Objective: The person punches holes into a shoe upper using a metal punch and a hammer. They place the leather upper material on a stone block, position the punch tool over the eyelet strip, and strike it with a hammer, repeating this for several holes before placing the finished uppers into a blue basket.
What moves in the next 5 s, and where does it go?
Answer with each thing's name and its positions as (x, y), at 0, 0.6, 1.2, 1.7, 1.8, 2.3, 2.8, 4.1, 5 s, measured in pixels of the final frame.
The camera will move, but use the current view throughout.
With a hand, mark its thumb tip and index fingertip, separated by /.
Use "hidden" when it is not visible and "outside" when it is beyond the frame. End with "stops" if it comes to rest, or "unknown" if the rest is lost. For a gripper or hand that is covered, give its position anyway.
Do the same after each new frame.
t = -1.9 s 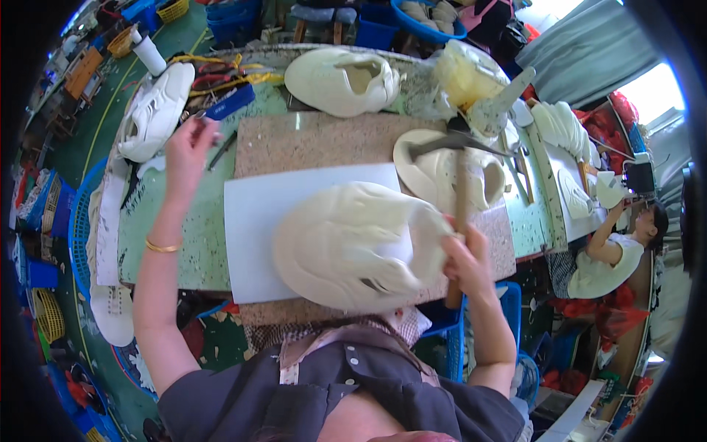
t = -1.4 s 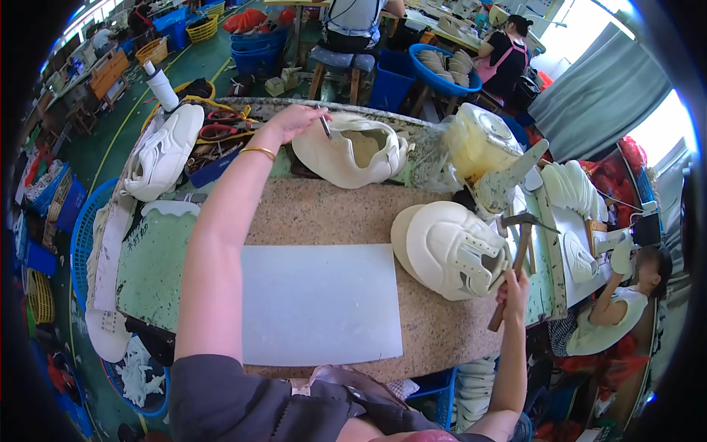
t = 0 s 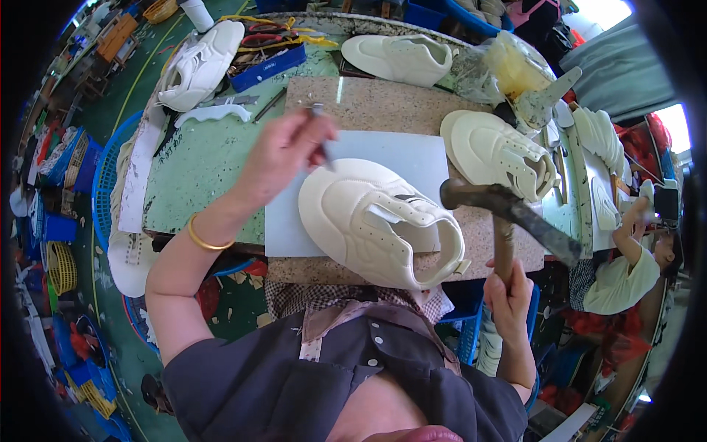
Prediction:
wooden-handled hammer: (504, 221) (468, 220) (460, 229) (539, 236) (632, 291) (521, 220) (528, 211) (466, 214) (446, 274)
metal hole punch: (323, 138) (418, 165) (410, 184) (417, 194) (424, 200) (406, 183) (395, 179) (368, 174) (407, 197)
left hand: (339, 141)/(340, 140) (423, 170)/(421, 168) (413, 195)/(415, 192) (417, 208)/(415, 201) (421, 212)/(419, 203) (411, 195)/(410, 193) (401, 188)/(398, 189) (374, 184)/(364, 185) (415, 205)/(412, 204)
right hand: (493, 275)/(495, 266) (481, 261)/(486, 254) (463, 267)/(477, 268) (509, 283)/(508, 283) (539, 285)/(532, 280) (505, 266)/(503, 271) (503, 263)/(504, 272) (470, 265)/(477, 269) (444, 304)/(443, 295)

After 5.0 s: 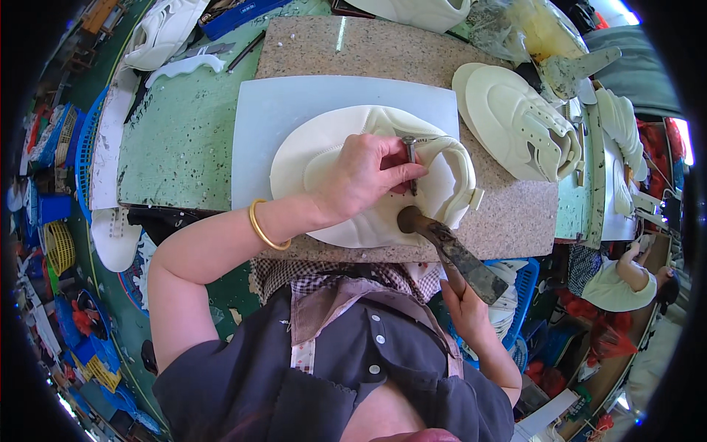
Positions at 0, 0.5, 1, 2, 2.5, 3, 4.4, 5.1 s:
wooden-handled hammer: (449, 254) (603, 341) (471, 238) (459, 246) (470, 246) (645, 359) (606, 165) (619, 207)
metal hole punch: (411, 161) (443, 197) (407, 165) (379, 160) (390, 182) (365, 188) outside (283, 129)
white shoe upper: (373, 179) (381, 179) (378, 182) (379, 190) (377, 186) (379, 190) (531, 120) (531, 120)
white shoe upper: (414, 11) (414, 11) (414, 11) (414, 11) (414, 11) (414, 11) outside (364, 164)
left hand: (420, 173)/(416, 170) (432, 205)/(420, 193) (410, 178)/(406, 174) (389, 182)/(382, 179) (387, 199)/(385, 184) (365, 208)/(357, 199) outside (289, 114)/(295, 118)
right hand: (442, 287)/(443, 277) (503, 294)/(506, 292) (476, 286)/(480, 283) (453, 290)/(467, 292) (465, 288)/(475, 289) (541, 301)/(537, 303) (581, 180)/(583, 178) (578, 249)/(573, 228)

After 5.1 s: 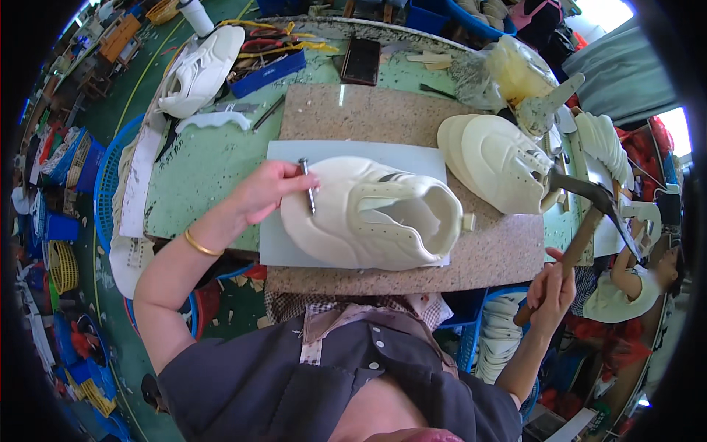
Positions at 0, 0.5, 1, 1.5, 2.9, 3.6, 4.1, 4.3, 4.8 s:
wooden-handled hammer: (589, 221) (492, 240) (465, 266) (465, 257) (515, 230) (490, 207) (629, 269) (489, 201) (535, 226)
metal hole punch: (308, 186) (407, 197) (402, 195) (399, 191) (409, 183) (408, 180) (422, 190) (399, 171) (413, 196)
left hand: (314, 174)/(317, 177) (413, 198)/(414, 202) (409, 205)/(410, 203) (407, 199)/(410, 196) (415, 198)/(411, 193) (416, 191)/(411, 189) (423, 199)/(412, 192) (410, 183)/(403, 184) (409, 197)/(403, 193)
right hand: (556, 264)/(550, 248) (482, 287)/(484, 273) (467, 301)/(468, 289) (468, 292)/(469, 280) (504, 280)/(503, 273) (486, 259)/(489, 253) (535, 254)/(532, 249) (487, 255)/(499, 256) (491, 256)/(495, 253)

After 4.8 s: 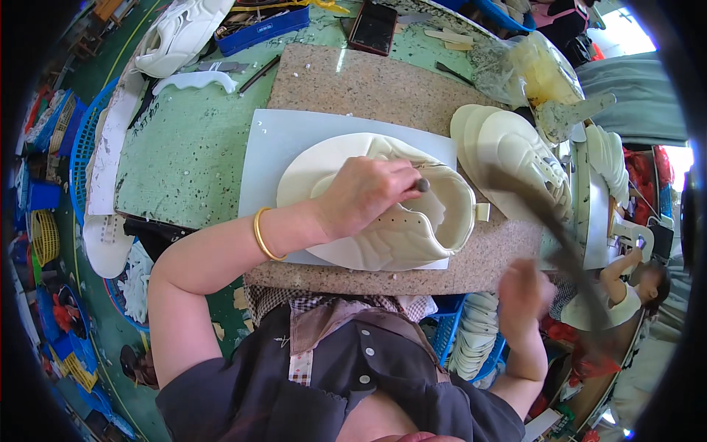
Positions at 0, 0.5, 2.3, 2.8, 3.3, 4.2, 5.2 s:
wooden-handled hammer: (549, 243) (636, 276) (445, 248) (575, 246) (455, 243) (544, 227) (445, 245)
metal hole punch: (420, 186) (399, 165) (399, 167) (414, 173) (401, 167) (394, 179) (363, 178)
white shoe upper: (376, 206) (373, 200) (369, 193) (374, 193) (371, 197) (375, 199) (371, 207)
left hand: (415, 187)/(409, 180) (397, 179)/(393, 171) (413, 177)/(410, 176) (417, 189)/(411, 182) (410, 177)/(403, 177) (399, 192)/(396, 187) (375, 186)/(373, 187)
right hand: (498, 266)/(503, 264) (537, 260)/(533, 259) (445, 287)/(454, 279) (506, 282)/(510, 280) (456, 284)/(466, 283) (503, 280)/(505, 282) (444, 286)/(453, 284)

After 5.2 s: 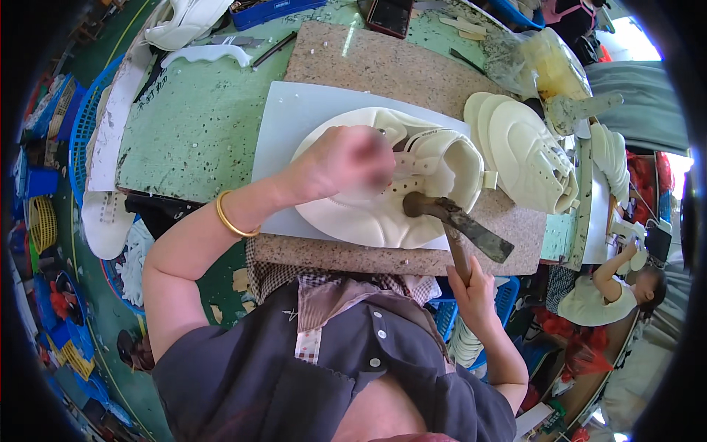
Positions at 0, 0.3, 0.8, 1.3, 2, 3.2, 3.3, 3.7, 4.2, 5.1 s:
wooden-handled hammer: (454, 228) (642, 311) (498, 123) (555, 158) (599, 200) (483, 224) (479, 229) (466, 228) (496, 226) (559, 261)
metal hole punch: (379, 155) (388, 170) (368, 156) (260, 60) (198, 25) (423, 147) (421, 146) (419, 159) (426, 164) (439, 181)
white shoe upper: (387, 183) (382, 181) (390, 180) (430, 191) (556, 157) stops
white shoe upper: (188, 22) (188, 22) (188, 22) (188, 22) (177, 18) (388, 190) (387, 188) (392, 184) (391, 189) (397, 190)
white shoe upper: hidden hidden hidden hidden (236, 40) (212, 37) stops
left hand: (391, 163)/(388, 164) (391, 187)/(385, 180) (377, 162)/(375, 165) (268, 57)/(272, 45) (206, 39)/(197, 34) (431, 163)/(430, 161) (430, 165)/(430, 162) (428, 177)/(428, 173) (430, 183)/(428, 180) (430, 184)/(427, 173)
right hand: (453, 268)/(461, 267) (558, 275)/(549, 286) (479, 173)/(498, 166) (529, 214)/(529, 196) (583, 208)/(579, 207) (483, 271)/(492, 260) (484, 276)/(489, 268) (470, 268)/(482, 266) (490, 279)/(497, 280) (498, 272)/(502, 272)

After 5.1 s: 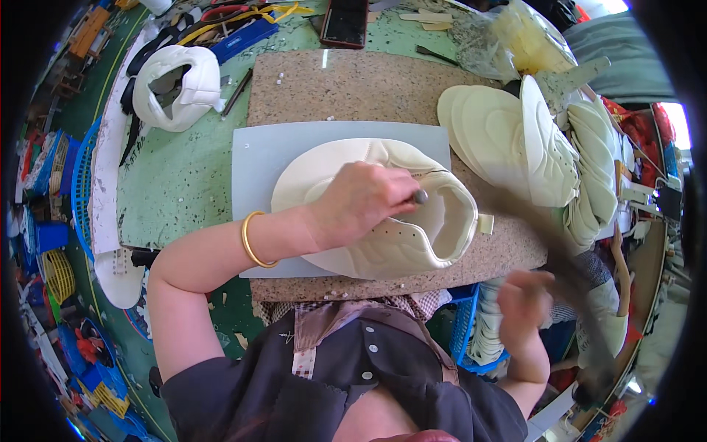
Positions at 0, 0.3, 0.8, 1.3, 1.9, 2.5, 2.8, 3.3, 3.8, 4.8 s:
wooden-handled hammer: (558, 260) (536, 211) (570, 194) (592, 187) (523, 254) (555, 196) (455, 198) (444, 256) (440, 266) (469, 241)
metal hole punch: (418, 197) (382, 167) (363, 164) (345, 158) (335, 152) (346, 170) (332, 151) (348, 164) (393, 189) (390, 197)
white shoe upper: (373, 217) (371, 212) (362, 211) (352, 210) (349, 213) (347, 215) (340, 218) (364, 213) (360, 219) (362, 226)
left hand: (408, 202)/(404, 191) (390, 182)/(385, 181) (375, 180)/(370, 177) (355, 171)/(352, 173) (347, 160)/(343, 161) (355, 186)/(347, 180) (350, 167)/(341, 165) (362, 174)/(360, 167) (402, 198)/(400, 195) (397, 214)/(394, 207)
right hand: (493, 281)/(498, 280) (506, 266)/(504, 267) (517, 254)/(514, 260) (524, 243)/(521, 250) (488, 289)/(489, 293) (489, 260)/(490, 258) (460, 266)/(470, 261) (449, 290)/(451, 275) (446, 296)/(443, 285) (477, 289)/(480, 286)

